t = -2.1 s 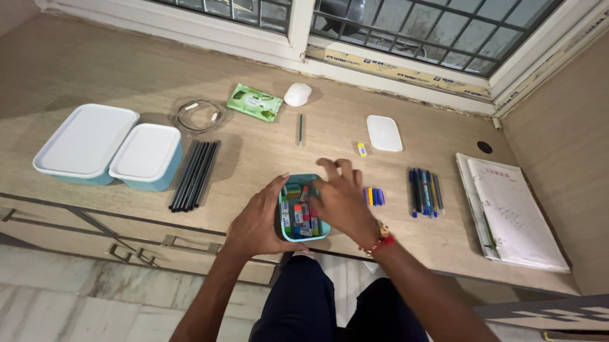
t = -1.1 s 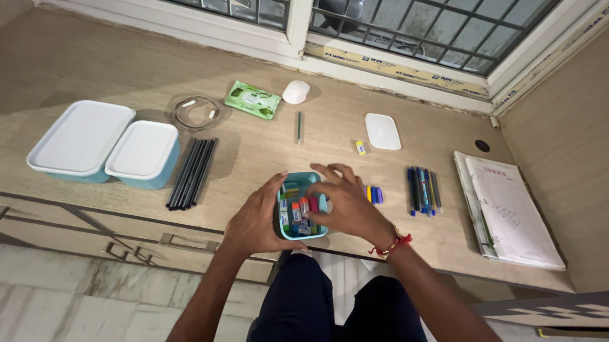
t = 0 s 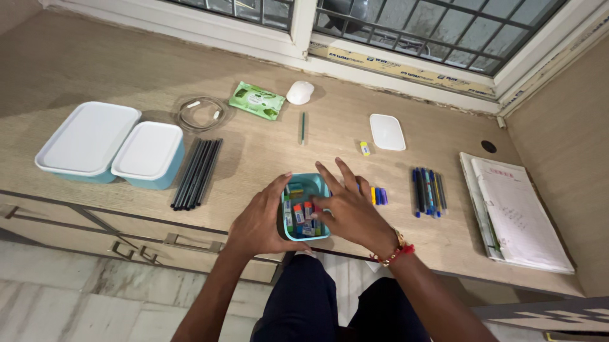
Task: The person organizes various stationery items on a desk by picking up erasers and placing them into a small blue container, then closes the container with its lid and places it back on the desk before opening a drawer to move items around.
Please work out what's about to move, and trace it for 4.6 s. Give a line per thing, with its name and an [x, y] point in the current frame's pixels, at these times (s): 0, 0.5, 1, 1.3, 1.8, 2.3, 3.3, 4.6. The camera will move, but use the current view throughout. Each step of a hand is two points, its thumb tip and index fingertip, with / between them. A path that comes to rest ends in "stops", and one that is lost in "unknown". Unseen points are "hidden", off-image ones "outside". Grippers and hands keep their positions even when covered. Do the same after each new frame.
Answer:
right hand: [317, 217]/[312, 205] [305, 200]/[307, 189] [302, 203]/[309, 191] [301, 202]/[305, 188] [318, 201]/[319, 190] [319, 195]/[315, 190] [320, 208]/[303, 203] [381, 155]/[375, 142]

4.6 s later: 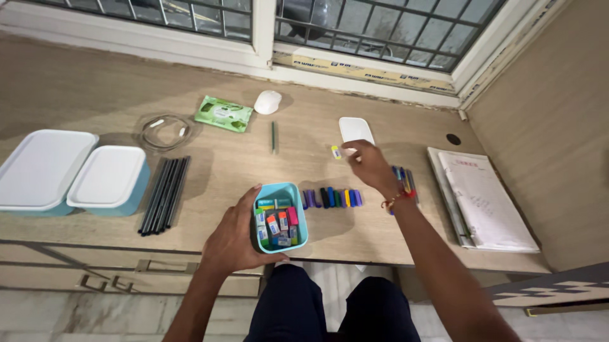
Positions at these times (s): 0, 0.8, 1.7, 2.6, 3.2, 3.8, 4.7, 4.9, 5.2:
yellow-tipped eraser: [336, 152] [322, 161] hidden hidden hidden hidden hidden hidden hidden
right hand: [351, 156]/[344, 144] [320, 174]/[318, 151] [297, 234]/[288, 225] [309, 235]/[288, 229] [291, 237]/[284, 234] [286, 234]/[280, 230] [289, 224]/[282, 213] stops

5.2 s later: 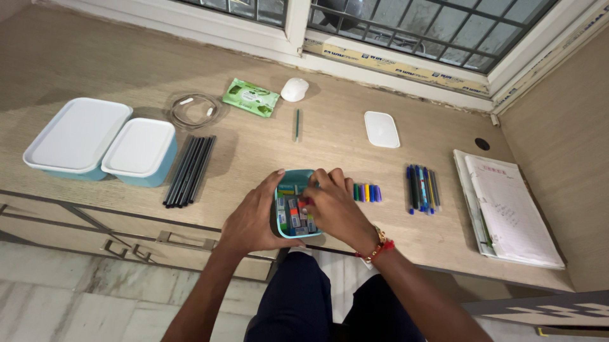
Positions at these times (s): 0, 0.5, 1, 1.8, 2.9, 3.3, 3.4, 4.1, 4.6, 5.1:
small blue container: [298, 204] [298, 204] [298, 206] [297, 206] [296, 205] [296, 205] [296, 205] [297, 206] [289, 191] [271, 185]
yellow-tipped eraser: hidden hidden hidden hidden hidden hidden hidden [307, 223] [305, 208] [289, 201]
orange-tipped eraser: [302, 207] [302, 213] [303, 218] hidden hidden hidden hidden [298, 218] [295, 205] [282, 198]
left hand: [301, 248]/[280, 171] [302, 247]/[280, 170] [301, 248]/[278, 172] [302, 248]/[279, 172] [301, 249]/[279, 172] [301, 248]/[278, 172] [301, 248]/[278, 172] [299, 242]/[273, 172] [294, 228]/[262, 163] [280, 219]/[250, 160]
right hand: [307, 211]/[303, 201] [305, 212]/[304, 206] [317, 217]/[295, 207] [307, 215]/[295, 207] [313, 222]/[294, 221] [311, 221]/[293, 223] [309, 221]/[292, 222] [346, 138]/[333, 139] [456, 229]/[456, 230] [478, 286]/[475, 280]

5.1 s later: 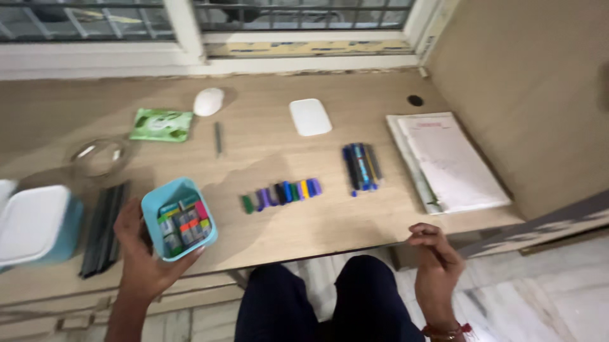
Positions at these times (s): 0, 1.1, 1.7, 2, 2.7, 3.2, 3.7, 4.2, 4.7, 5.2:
small blue container: [179, 219] [200, 224] [194, 222] [191, 202] [192, 193] [192, 190] [192, 191] [202, 210] [195, 194] [204, 206]
small white lid: [310, 117] [310, 117] [310, 117] [310, 117] [310, 117] [304, 114] [302, 113] [189, 184] [206, 202] [198, 193]
yellow-tipped eraser: [206, 229] [222, 236] [218, 232] [215, 213] [213, 204] [212, 203] [213, 202] hidden hidden hidden
orange-tipped eraser: [195, 229] [211, 236] [207, 234] [203, 213] [203, 203] [202, 203] [201, 199] hidden hidden hidden
left hand: [201, 251]/[143, 201] [218, 260]/[158, 199] [212, 255]/[157, 206] [210, 235]/[156, 186] [206, 223]/[160, 172] [209, 221]/[150, 166] [211, 223]/[148, 164] [185, 226]/[143, 165] [187, 205]/[169, 170] [182, 198]/[168, 171]
right hand: [418, 248]/[413, 244] [314, 206]/[308, 199] [309, 196]/[302, 194] [309, 197]/[301, 195] [311, 149]/[311, 142] [301, 114]/[320, 107] [298, 110]/[305, 103] [216, 193]/[192, 185] [231, 203]/[196, 195] [227, 192]/[188, 178]

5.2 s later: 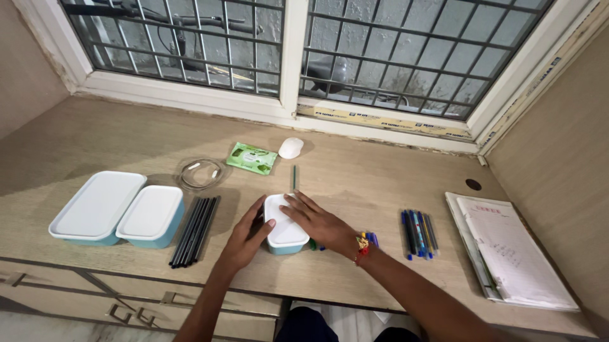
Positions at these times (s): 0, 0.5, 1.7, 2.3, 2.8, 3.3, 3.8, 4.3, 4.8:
small blue container: [285, 233] [285, 231] [282, 234] [285, 227] [263, 200] [264, 205] [263, 205] [263, 206] [221, 154]
small white lid: [285, 220] [284, 220] [282, 224] [284, 221] [262, 196] [263, 199] [263, 198] [263, 201] [218, 149]
left hand: [272, 221]/[265, 197] [268, 220]/[264, 196] [286, 193]/[273, 193] [285, 256]/[267, 194] [259, 232]/[250, 173] [255, 230]/[258, 178] [268, 233]/[232, 172] [283, 223]/[236, 196] [239, 173]/[192, 143]
right hand: [307, 226]/[282, 206] [314, 241]/[280, 208] [307, 256]/[293, 234] [354, 262]/[356, 238] [360, 255]/[361, 239] [359, 255]/[358, 241] stops

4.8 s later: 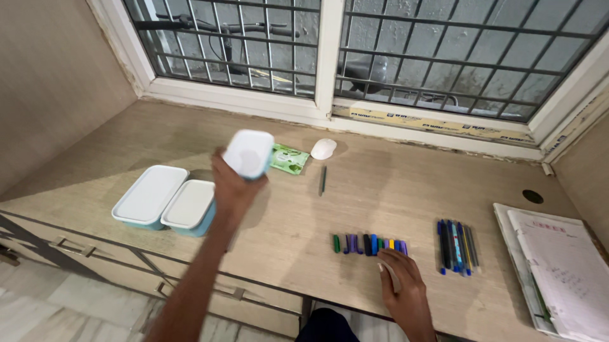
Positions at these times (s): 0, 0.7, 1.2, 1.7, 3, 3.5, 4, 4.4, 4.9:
small blue container: [249, 158] [213, 141] [210, 149] stops
small white lid: [247, 153] [211, 136] [209, 143] stops
small blue container: [191, 211] [191, 211] [191, 211] [196, 208] [289, 248] [291, 248] [292, 245] [291, 247] [288, 248]
small white lid: [189, 204] [189, 204] [189, 204] [194, 202] [289, 241] [291, 240] [290, 240] [311, 216] [297, 223]
left hand: [265, 176]/[223, 148] [220, 154]/[191, 129] [221, 156]/[174, 127] [206, 226]/[169, 196] [307, 260]/[270, 241] [300, 277]/[266, 252] [295, 270]/[278, 249] [310, 272]/[268, 251] [308, 272]/[267, 250]
right hand: [383, 267]/[382, 254] [382, 263]/[379, 254] [379, 267]/[377, 254] [378, 274]/[376, 260] [377, 276]/[374, 262] [308, 275]/[307, 254] [272, 273]/[274, 254] [321, 221]/[318, 212] [294, 246]/[294, 231]

